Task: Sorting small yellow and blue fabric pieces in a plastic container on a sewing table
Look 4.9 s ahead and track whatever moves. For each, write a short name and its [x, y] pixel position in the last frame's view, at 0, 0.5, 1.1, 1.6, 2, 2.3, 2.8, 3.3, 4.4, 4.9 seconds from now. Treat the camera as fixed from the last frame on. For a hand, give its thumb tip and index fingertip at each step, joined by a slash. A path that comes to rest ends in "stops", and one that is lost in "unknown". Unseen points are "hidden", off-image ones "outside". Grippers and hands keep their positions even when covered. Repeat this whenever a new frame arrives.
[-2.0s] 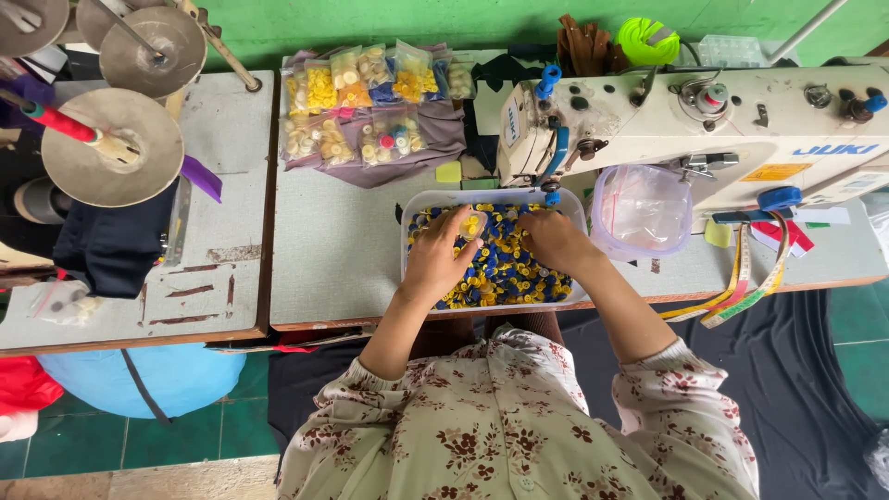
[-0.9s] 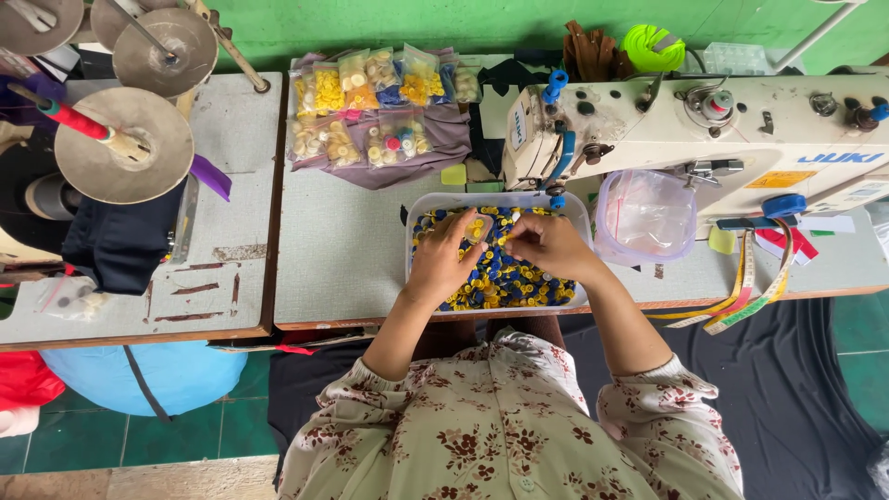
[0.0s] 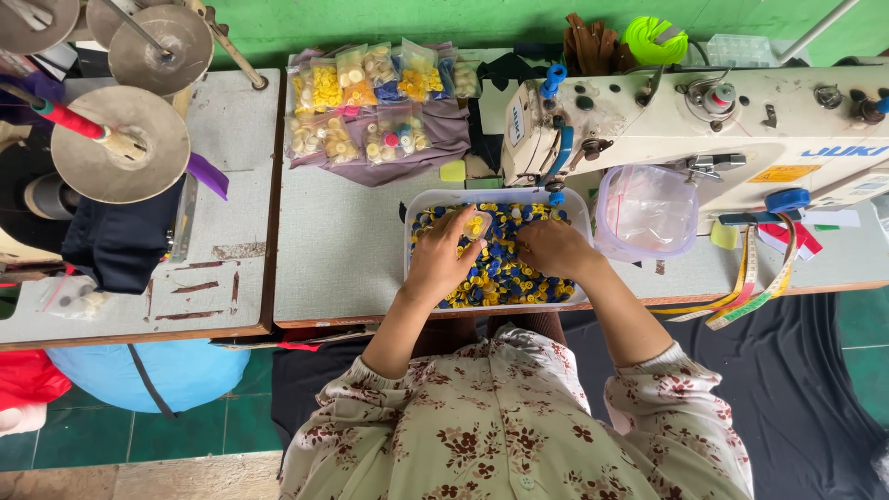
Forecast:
right hand: [521, 250]/[517, 244] [526, 250]/[520, 245] [489, 219]/[476, 210] [490, 218]/[479, 211] [518, 243]/[508, 242] [516, 241]/[509, 240] [523, 235]/[524, 242] [520, 233]/[522, 234] [512, 235]/[508, 239] [493, 253]/[489, 253]

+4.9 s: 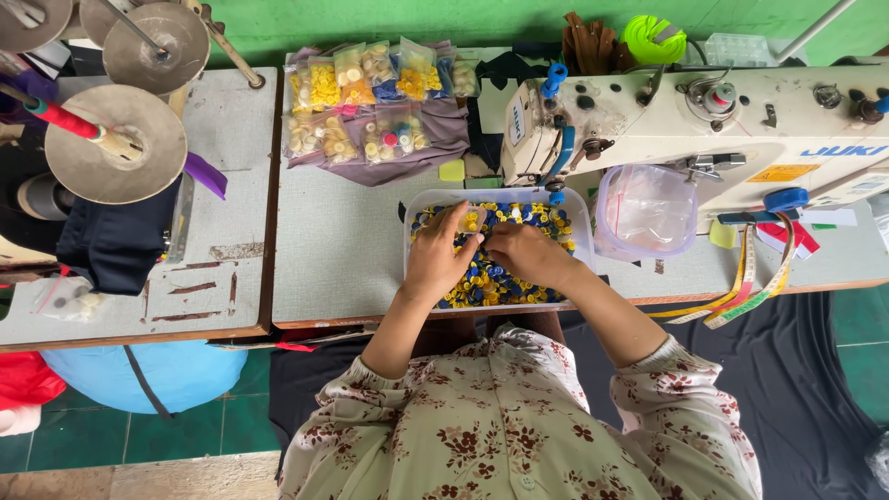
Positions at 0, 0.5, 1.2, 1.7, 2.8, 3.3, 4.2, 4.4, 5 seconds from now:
small clear zip bag of yellow buttons: [471, 221] [471, 221] [473, 226] [455, 212] [458, 215] [457, 214] [463, 217] [467, 221] [468, 233]
left hand: [481, 235]/[467, 202] [481, 235]/[468, 202] [482, 236]/[472, 204] [463, 218]/[446, 190] [471, 223]/[454, 196] [468, 220]/[453, 191] [466, 225]/[457, 188] [475, 228]/[462, 187] [482, 242]/[458, 189]
right hand: [492, 252]/[487, 253] [499, 241]/[492, 243] [489, 221]/[473, 216] [482, 290]/[464, 293] [496, 232]/[494, 226] [496, 233]/[491, 231] [504, 235]/[502, 243] [492, 214]/[482, 217] [490, 229]/[475, 218]

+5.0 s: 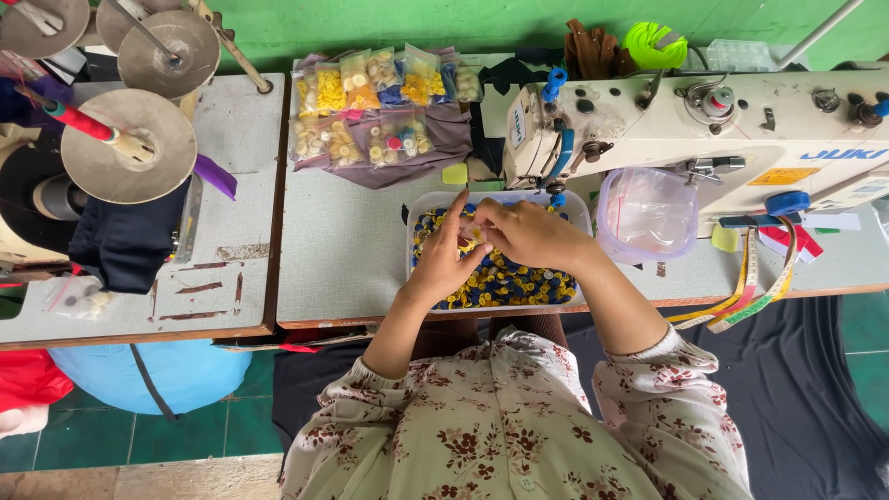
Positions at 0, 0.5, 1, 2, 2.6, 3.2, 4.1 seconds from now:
small clear zip bag of yellow buttons: [471, 236] [475, 239] [480, 249] [480, 251] [489, 253] [480, 229] [484, 218]
left hand: [485, 245]/[462, 192] [498, 251]/[472, 195] [504, 267]/[491, 215] [473, 231]/[478, 228] [485, 240]/[486, 242] [457, 217]/[453, 222] [476, 223]/[469, 198]
right hand: [493, 232]/[478, 221] [482, 221]/[475, 219] [499, 252]/[470, 241] [498, 244]/[497, 218] [494, 242]/[493, 242] [493, 257]/[495, 242] [498, 237]/[497, 226]

